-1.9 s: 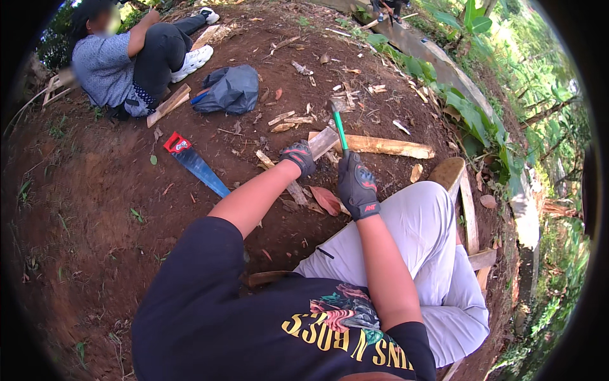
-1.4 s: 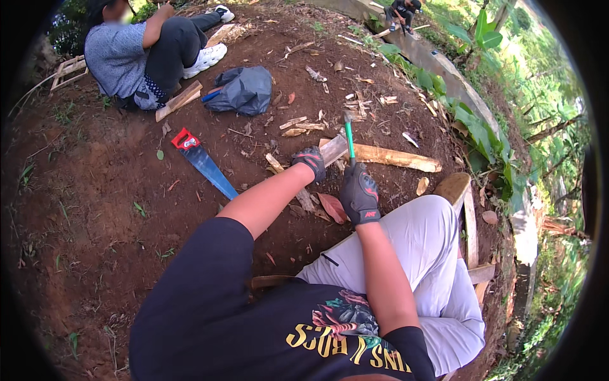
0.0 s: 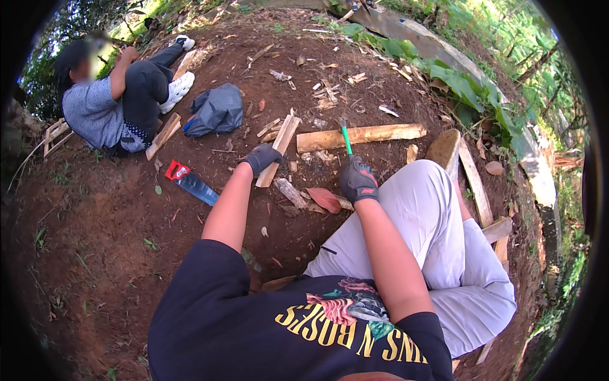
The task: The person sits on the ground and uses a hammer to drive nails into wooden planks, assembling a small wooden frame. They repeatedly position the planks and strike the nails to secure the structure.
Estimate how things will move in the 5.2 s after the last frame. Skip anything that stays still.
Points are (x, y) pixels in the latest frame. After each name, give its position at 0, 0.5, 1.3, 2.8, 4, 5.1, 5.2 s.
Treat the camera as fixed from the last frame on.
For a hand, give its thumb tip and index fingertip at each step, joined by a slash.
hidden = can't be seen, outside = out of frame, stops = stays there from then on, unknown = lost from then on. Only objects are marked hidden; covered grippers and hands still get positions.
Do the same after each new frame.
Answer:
green-handled claw hammer: (347, 143) (343, 140) (344, 140) (342, 142) (519, 181) (538, 228) (535, 228)
short grey-brown wooden plank: (278, 150) (277, 151) (276, 152) (277, 151) (266, 147) (490, 202) (492, 205)
left hand: (279, 161)/(273, 157) (284, 159)/(270, 143) (308, 163)/(304, 160) (286, 166)/(278, 173) (272, 150)/(264, 147) (497, 207)/(492, 201) (498, 208)/(492, 202)
right hand: (348, 168)/(349, 167) (346, 166)/(347, 166) (344, 162)/(345, 164) (341, 162)/(343, 166) (509, 211)/(501, 218) (530, 242)/(523, 248) (528, 240)/(522, 246)

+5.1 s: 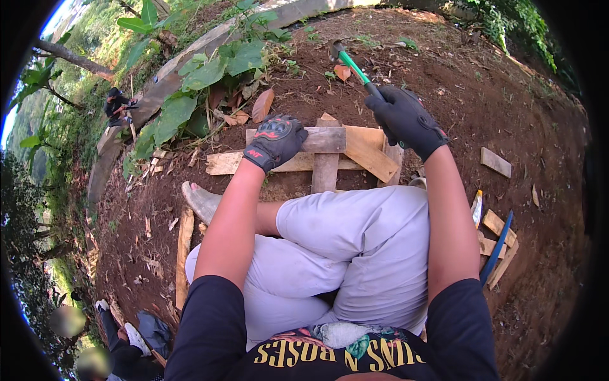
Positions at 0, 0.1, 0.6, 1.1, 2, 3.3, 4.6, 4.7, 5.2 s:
green-handled claw hammer: (358, 72) (358, 76) (344, 83) (336, 90) (332, 99) (371, 91) (374, 103) stops
short grey-brown wooden plank: (296, 140) (300, 139) (292, 137) (293, 138) (294, 138) (213, 309) stops
left hand: (305, 132)/(298, 134) (306, 132)/(299, 134) (302, 130)/(294, 131) (303, 129)/(295, 133) (304, 130)/(295, 133) (207, 306)/(210, 306) (204, 296)/(203, 295) stops
right hand: (372, 100)/(379, 113) (368, 101)/(375, 112) (354, 107)/(364, 115) (350, 108)/(365, 119) (348, 118)/(360, 123) (399, 112)/(394, 109) (403, 121)/(396, 119) (403, 123)/(395, 120) (408, 119)/(396, 116)

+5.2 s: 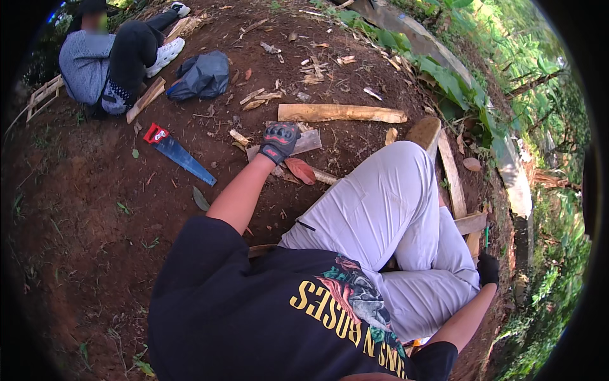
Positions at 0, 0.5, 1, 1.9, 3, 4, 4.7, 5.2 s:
green-handled claw hammer: (486, 239) (486, 239) (486, 239) (487, 240) (314, 139) (351, 133) (350, 130) (308, 109)
short grey-brown wooden plank: (285, 147) (285, 146) (286, 146) (286, 146) (283, 150) (287, 148) (284, 128) (289, 129)
left hand: (296, 134)/(293, 135) (296, 135)/(292, 134) (297, 134)/(292, 134) (306, 134)/(305, 132) (309, 138)/(308, 134) (302, 157)/(294, 134) (296, 141)/(276, 123) (286, 136)/(279, 126)
right hand: (480, 265)/(480, 257) (480, 264)/(479, 256) (479, 265)/(479, 256) (478, 255)/(478, 258) (313, 168)/(320, 173) (346, 158)/(349, 167) (345, 154)/(347, 165) (312, 133)/(319, 135)

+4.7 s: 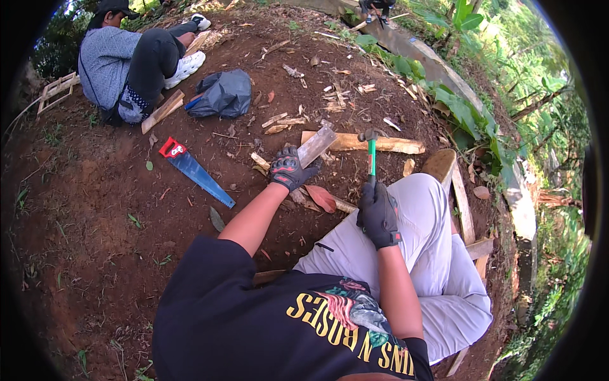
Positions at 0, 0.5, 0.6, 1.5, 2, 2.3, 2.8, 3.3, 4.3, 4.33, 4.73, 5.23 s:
green-handled claw hammer: (372, 162) (331, 139) (335, 137) (341, 125) (348, 131) (339, 149) (331, 142) (332, 143) (328, 152) (327, 152) (326, 145) (329, 152)
left hand: (315, 168)/(295, 149) (304, 162)/(297, 151) (305, 163)/(298, 152) (309, 171)/(294, 151) (324, 137)/(320, 131) (323, 138)/(321, 135) (323, 136)/(321, 134) (321, 136)/(319, 133) (321, 137)/(323, 134) (321, 137)/(323, 134) (320, 136)/(322, 134) (325, 139)/(324, 134)
right hand: (366, 186)/(367, 195) (334, 163)/(340, 165) (338, 161)/(344, 164) (339, 151)/(348, 151) (343, 159)/(352, 161) (342, 173)/(347, 175) (336, 172)/(341, 171) (337, 171)/(343, 174) (330, 178)/(336, 178) stops

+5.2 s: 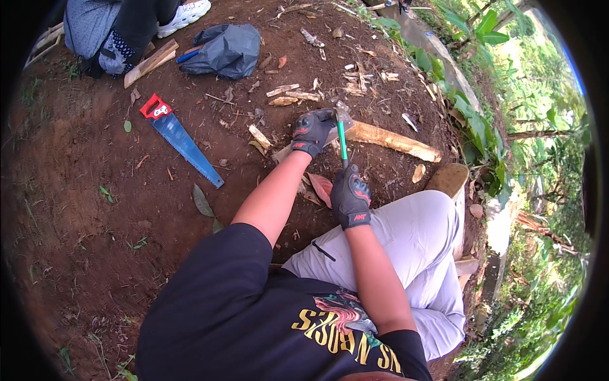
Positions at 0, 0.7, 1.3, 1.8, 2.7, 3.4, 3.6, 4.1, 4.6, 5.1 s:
green-handled claw hammer: (343, 142) (348, 139) (351, 132) (343, 137) (352, 126) (350, 138) (372, 144) (360, 145) (358, 144) (417, 153)
short grey-brown wooden plank: (313, 139) (311, 140) (310, 138) (313, 138) (314, 136) (317, 141) (318, 135) (312, 128) (307, 125) (313, 135)
left hand: (337, 123)/(336, 117) (335, 123)/(333, 117) (318, 164)/(299, 130) (318, 156)/(303, 132) (320, 153)/(305, 132) (322, 156)/(306, 133) (319, 152)/(304, 131) (318, 147)/(297, 122) (314, 141)/(300, 123) (338, 159)/(341, 136)
right hand: (340, 170)/(345, 172) (344, 172)/(345, 175) (344, 165)/(349, 168) (345, 163)/(349, 167) (343, 159)/(349, 160) (346, 161)/(350, 160) (348, 173)/(354, 169) (347, 169)/(348, 169) (345, 167)/(346, 168) (401, 165)/(393, 170)

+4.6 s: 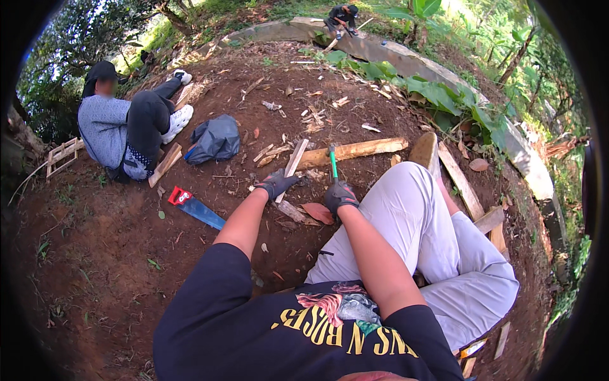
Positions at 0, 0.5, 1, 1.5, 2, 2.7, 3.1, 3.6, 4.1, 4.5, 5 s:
green-handled claw hammer: (334, 166) (366, 144) (359, 146) (354, 151) (354, 150) (352, 149) (355, 146) (349, 147) (351, 151) (348, 157) (347, 160)
left hand: (299, 179)/(287, 172) (323, 185)/(317, 166) (329, 180)/(325, 170) (332, 180)/(334, 179) (327, 181)/(331, 179) (325, 181)/(329, 182) (331, 183)/(327, 173) (330, 182)/(331, 177) (301, 161)/(297, 155) (307, 167)/(305, 158) (305, 170)/(303, 162)
right hand: (330, 188)/(335, 189) (358, 161)/(355, 168) (352, 162)/(352, 171) (340, 173)/(351, 175) (340, 178)/(352, 176) (339, 178)/(350, 176) (339, 176)/(350, 177) (333, 176)/(348, 177) (336, 181)/(349, 180) (332, 183)/(343, 184) (331, 187)/(341, 187)

